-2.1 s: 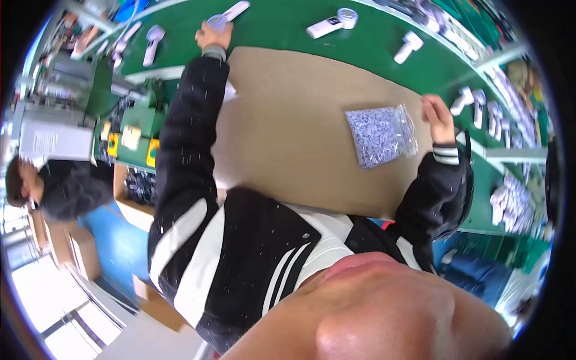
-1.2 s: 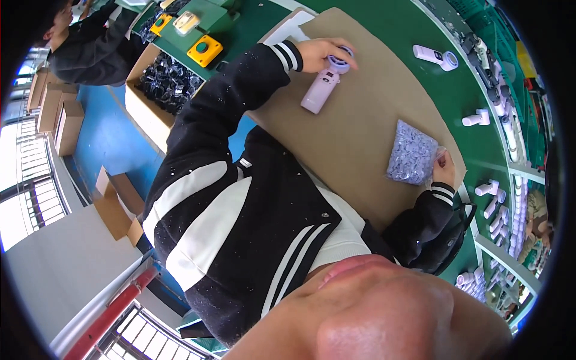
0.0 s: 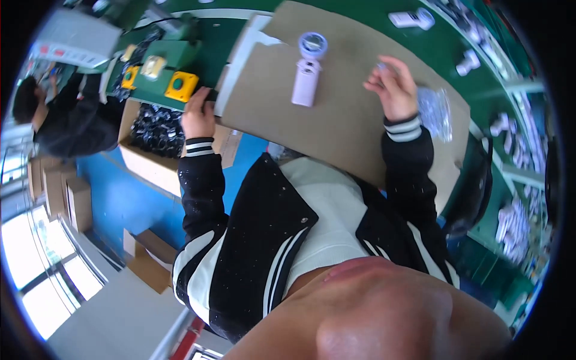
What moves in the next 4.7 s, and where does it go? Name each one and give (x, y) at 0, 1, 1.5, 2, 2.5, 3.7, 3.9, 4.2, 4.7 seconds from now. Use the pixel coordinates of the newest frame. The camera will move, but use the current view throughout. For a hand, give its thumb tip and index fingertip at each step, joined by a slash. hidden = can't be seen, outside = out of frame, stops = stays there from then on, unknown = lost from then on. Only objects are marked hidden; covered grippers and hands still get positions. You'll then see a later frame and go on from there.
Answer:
lilac handheld fan: (308, 72) (308, 72) (308, 72) (302, 63) (348, 49) stops
small black screen cover: (212, 95) (206, 102) (200, 118) (294, 43) (338, 31) (346, 41) (347, 52) (348, 51) (349, 47)
left hand: (208, 104)/(209, 90) (204, 112)/(205, 98) (200, 123)/(201, 116) (303, 51)/(300, 46) (345, 35)/(345, 35) (345, 45)/(343, 46) (343, 43)/(338, 45) stops
right hand: (384, 72)/(380, 58) (313, 68)/(312, 65) (307, 67)/(305, 63) (309, 58)/(308, 54) (353, 45)/(354, 40) (358, 45)/(357, 48) (356, 52)/(356, 57) (355, 55)/(360, 61) (357, 48)/(359, 48)

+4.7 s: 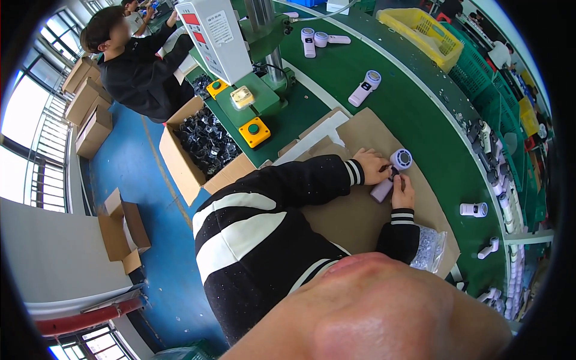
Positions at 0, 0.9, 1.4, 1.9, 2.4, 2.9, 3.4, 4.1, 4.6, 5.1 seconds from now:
lilac handheld fan: (390, 177) (398, 169) (393, 171) (390, 171) (387, 159) (380, 152) (382, 153) (382, 154) (403, 157) (432, 157)
small black screen cover: (392, 173) (400, 166) (402, 169) (405, 171) hidden hidden hidden (399, 169) (401, 166) (430, 170)
left hand: (387, 172)/(383, 165) (392, 170)/(398, 157) (389, 168)/(395, 161) (388, 172)/(395, 161) (387, 172)/(393, 164) (386, 170)/(391, 162) (389, 167)/(394, 160) (383, 160)/(389, 148) (394, 167)/(404, 153) (398, 172)/(403, 151)
right hand: (397, 176)/(399, 176) (399, 176)/(405, 166) (394, 177)/(404, 168) (397, 178)/(404, 169) (399, 176)/(401, 170) (393, 171)/(396, 166) (390, 173)/(396, 164) (376, 176)/(392, 166) (386, 181)/(398, 170) (415, 172)/(416, 168)

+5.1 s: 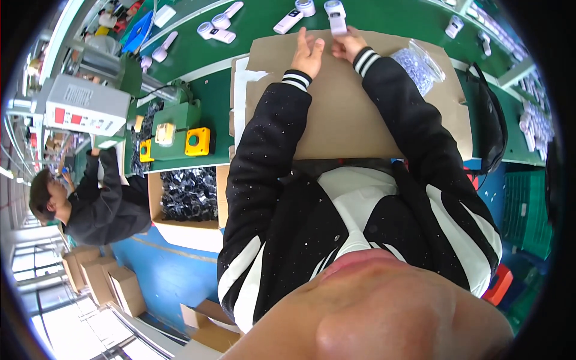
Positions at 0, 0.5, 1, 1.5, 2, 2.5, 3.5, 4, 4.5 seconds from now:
lilac handheld fan: (337, 18) (386, 5) stops
lilac handheld fan: (228, 14) (228, 14) (228, 14) (228, 14) (255, 3) (320, 66) (302, 78) stops
small black screen cover: (336, 15) (358, 0) outside outside outside outside hidden hidden hidden
small lilac button: hidden hidden hidden hidden hidden hidden (337, 66) (338, 54) (338, 57)
left hand: (321, 46)/(306, 32) (318, 59)/(315, 46) (310, 58)/(304, 47) (331, 27)/(317, 20) (249, 19)/(243, 10) (290, 63)/(303, 53) (199, 194)/(196, 191) (198, 171)/(186, 167) (199, 170)/(185, 170)
right hand: (332, 32)/(331, 32) (396, 29)/(392, 14) (429, 69)/(425, 66) (413, 75)/(411, 73) (416, 73)/(413, 71) (421, 66)/(417, 64) (351, 57)/(345, 55) (355, 51)/(352, 49) (358, 53)/(355, 51)

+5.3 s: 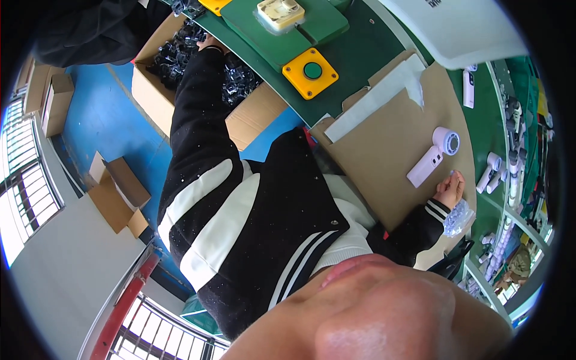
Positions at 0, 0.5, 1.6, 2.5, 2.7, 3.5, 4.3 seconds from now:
small lilac button: (454, 171) (453, 173) (438, 167) stops
handful of black plastic covers: hidden hidden (155, 37) (374, 57) (372, 57) (356, 73) (356, 73)
left hand: (221, 38)/(215, 27) (225, 41)/(219, 34) (160, 36)/(153, 34) (361, 35)/(370, 31) (356, 41)/(363, 34) (250, 73)/(236, 57) (255, 70)/(261, 53)
right hand: (456, 173)/(455, 170) (457, 175)/(457, 171) (455, 176)/(455, 172) (444, 181)/(444, 176) stops

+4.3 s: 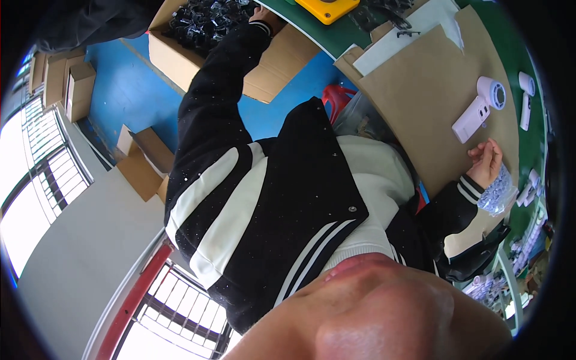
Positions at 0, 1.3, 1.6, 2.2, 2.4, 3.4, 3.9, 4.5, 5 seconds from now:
small lilac button: (484, 125) (484, 125) (484, 125) (484, 125) (484, 125) (484, 136) (482, 147) hidden hidden
handful of black plastic covers: hidden hidden (274, 18) (199, 22) (177, 20) outside outside hidden hidden
left hand: (275, 25)/(279, 8) (292, 23)/(293, 10) (278, 25)/(278, 8) (212, 24)/(201, 18) (186, 17)/(177, 11) outside outside unknown
right hand: (488, 146)/(488, 139) (489, 149)/(488, 142) (488, 145)/(486, 137) (484, 142)/(483, 134) (479, 144)/(479, 136) (473, 126)/(476, 123) (475, 136)/(477, 135) (467, 132)/(471, 129) (490, 147)/(492, 144)

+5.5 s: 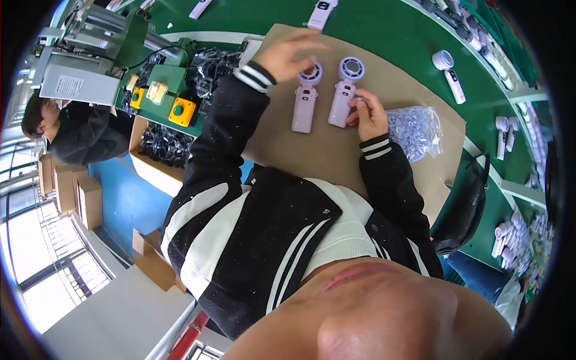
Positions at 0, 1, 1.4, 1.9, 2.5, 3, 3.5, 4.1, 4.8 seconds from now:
lilac handheld fan: (345, 91) (345, 91) (345, 91) (345, 91) (339, 91) (341, 90) (341, 90) (345, 78) (350, 82)
small black screen cover: hidden hidden (230, 56) (338, 96) (341, 83) (341, 88) (341, 86) (343, 81) hidden
left hand: (308, 60)/(324, 50) (227, 59)/(228, 56) (229, 62)/(235, 53) (331, 105)/(334, 87) (335, 84)/(340, 77) (335, 87)/(339, 79) (335, 88)/(332, 79) (336, 91)/(337, 71) (344, 94)/(344, 77)
right hand: (359, 103)/(358, 96) (349, 103)/(348, 98) (342, 97)/(340, 92) (336, 93)/(340, 85) (345, 89)/(349, 92) (344, 90)/(350, 98) (344, 90)/(351, 88) (348, 90)/(355, 76) (354, 97)/(356, 82)

